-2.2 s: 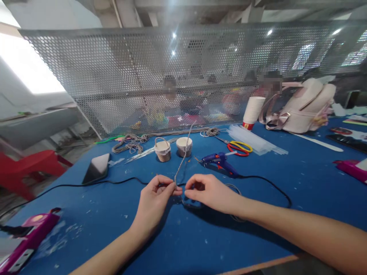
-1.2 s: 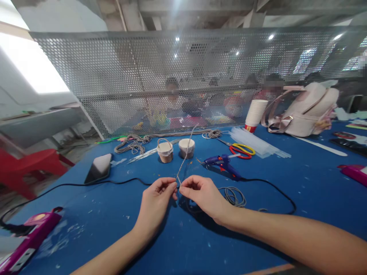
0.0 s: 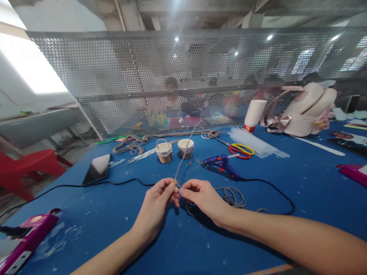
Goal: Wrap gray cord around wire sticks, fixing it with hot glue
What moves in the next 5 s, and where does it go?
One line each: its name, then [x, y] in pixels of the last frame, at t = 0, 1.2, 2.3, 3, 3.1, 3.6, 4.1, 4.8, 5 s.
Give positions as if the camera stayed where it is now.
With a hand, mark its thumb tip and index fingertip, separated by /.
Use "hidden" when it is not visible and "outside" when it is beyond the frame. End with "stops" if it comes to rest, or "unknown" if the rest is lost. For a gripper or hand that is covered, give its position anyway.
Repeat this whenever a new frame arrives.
cord-wrapped wire stick: [186, 150] [176, 150] [192, 155] [196, 156] [193, 155] [194, 156] [205, 158] stops
gray cord: [232, 196] [232, 196] [232, 196] [232, 197] [232, 196] [235, 194] [237, 215] stops
left hand: [178, 183]/[178, 185] [175, 184]/[171, 189] [177, 182]/[175, 190] [176, 181]/[175, 190] [177, 181]/[175, 188] [177, 181]/[175, 188] [182, 191]/[182, 187] [187, 193]/[187, 194] [186, 191]/[184, 192]
right hand: [178, 190]/[179, 196] [181, 189]/[182, 195] [180, 191]/[182, 197] [179, 193]/[182, 197] [179, 193]/[182, 198] [185, 179]/[184, 177] [195, 164]/[193, 169] stops

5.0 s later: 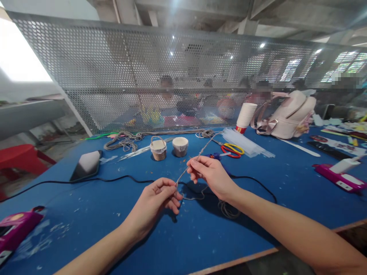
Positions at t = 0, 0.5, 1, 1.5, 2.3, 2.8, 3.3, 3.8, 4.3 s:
cord-wrapped wire stick: [200, 155] [186, 152] [177, 147] [180, 147] [188, 152] stops
gray cord: [227, 208] [226, 202] [227, 200] [227, 207] [227, 214] stops
blue hot glue gun: [215, 156] [212, 158] [211, 160] [210, 172] [206, 182] stops
left hand: [179, 187]/[177, 188] [174, 184]/[172, 187] [170, 181]/[168, 182] [173, 180]/[171, 183] [177, 181]/[175, 186] stops
right hand: [189, 161]/[188, 166] [199, 161]/[195, 161] [214, 170]/[215, 170] [207, 182]/[203, 183] [200, 190]/[203, 195] [200, 192]/[204, 196] [200, 194]/[201, 196] stops

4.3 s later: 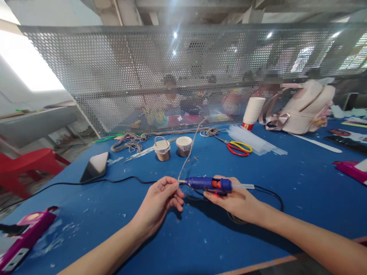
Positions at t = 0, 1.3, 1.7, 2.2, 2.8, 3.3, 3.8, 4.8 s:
cord-wrapped wire stick: [190, 150] [186, 149] [184, 148] [184, 146] [188, 148] [184, 149] [185, 150] [170, 145]
gray cord: [235, 218] [232, 203] [233, 208] [228, 195] stops
blue hot glue gun: [211, 184] [214, 160] stops
right hand: [205, 196]/[206, 197] [212, 167]/[212, 164] [218, 179]/[219, 182] [175, 186]/[175, 189] [178, 187]/[178, 189] stops

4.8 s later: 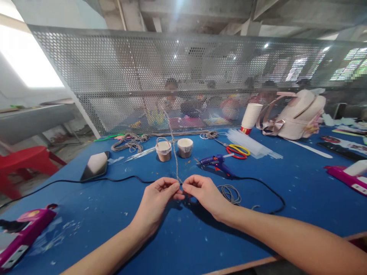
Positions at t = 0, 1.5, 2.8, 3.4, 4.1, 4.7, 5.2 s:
cord-wrapped wire stick: [174, 145] [175, 144] [186, 146] [190, 147] [201, 154] [202, 155] [190, 149]
gray cord: [229, 193] [230, 193] [230, 193] [234, 205] [234, 203] [235, 205] [234, 201]
left hand: [181, 183]/[179, 184] [181, 183]/[179, 186] [178, 181]/[177, 182] [180, 181]/[176, 183] [186, 188]/[183, 188] [186, 188]/[183, 189] [181, 183]/[177, 185]
right hand: [182, 186]/[182, 190] [183, 186]/[184, 189] [181, 191]/[183, 196] [199, 159]/[198, 159] [201, 149]/[202, 154] [202, 151]/[201, 154] [238, 147]/[235, 153]

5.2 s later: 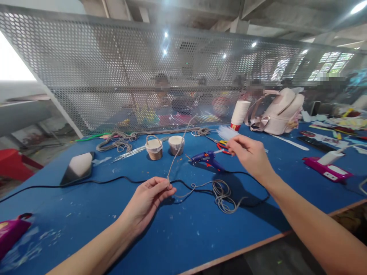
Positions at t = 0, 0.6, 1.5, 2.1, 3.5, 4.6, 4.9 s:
cord-wrapped wire stick: [180, 147] [180, 149] [188, 153] [188, 154] [192, 156] [183, 151] [183, 147]
gray cord: [224, 196] [222, 196] [224, 208] [225, 209] [225, 209] [222, 197] [222, 201]
blue hot glue gun: [206, 158] [208, 156] [203, 182] [203, 182] [203, 182] [207, 156] [202, 158]
right hand: [227, 144]/[225, 149] [210, 166]/[206, 166] [196, 191]/[201, 194] [196, 192]/[199, 193] [197, 192]/[201, 194] [210, 164]/[209, 161] [207, 177]/[209, 178]

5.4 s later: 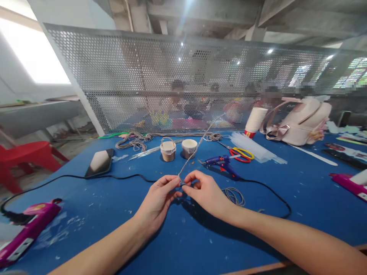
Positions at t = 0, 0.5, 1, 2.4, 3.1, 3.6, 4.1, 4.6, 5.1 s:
cord-wrapped wire stick: [197, 147] [192, 141] [197, 140] [209, 177] [209, 179] [208, 181] [208, 183] [212, 182] [212, 175]
gray cord: [233, 197] [233, 199] [233, 198] [238, 221] [240, 222] [240, 220] [241, 218] [243, 216] [241, 211]
right hand: [183, 188]/[185, 186] [183, 185]/[183, 191] [182, 186]/[183, 193] [197, 184]/[191, 181] [199, 179]/[195, 181] [199, 179]/[197, 185] [198, 181]/[198, 187] [198, 180]/[197, 184] [199, 177]/[198, 181]

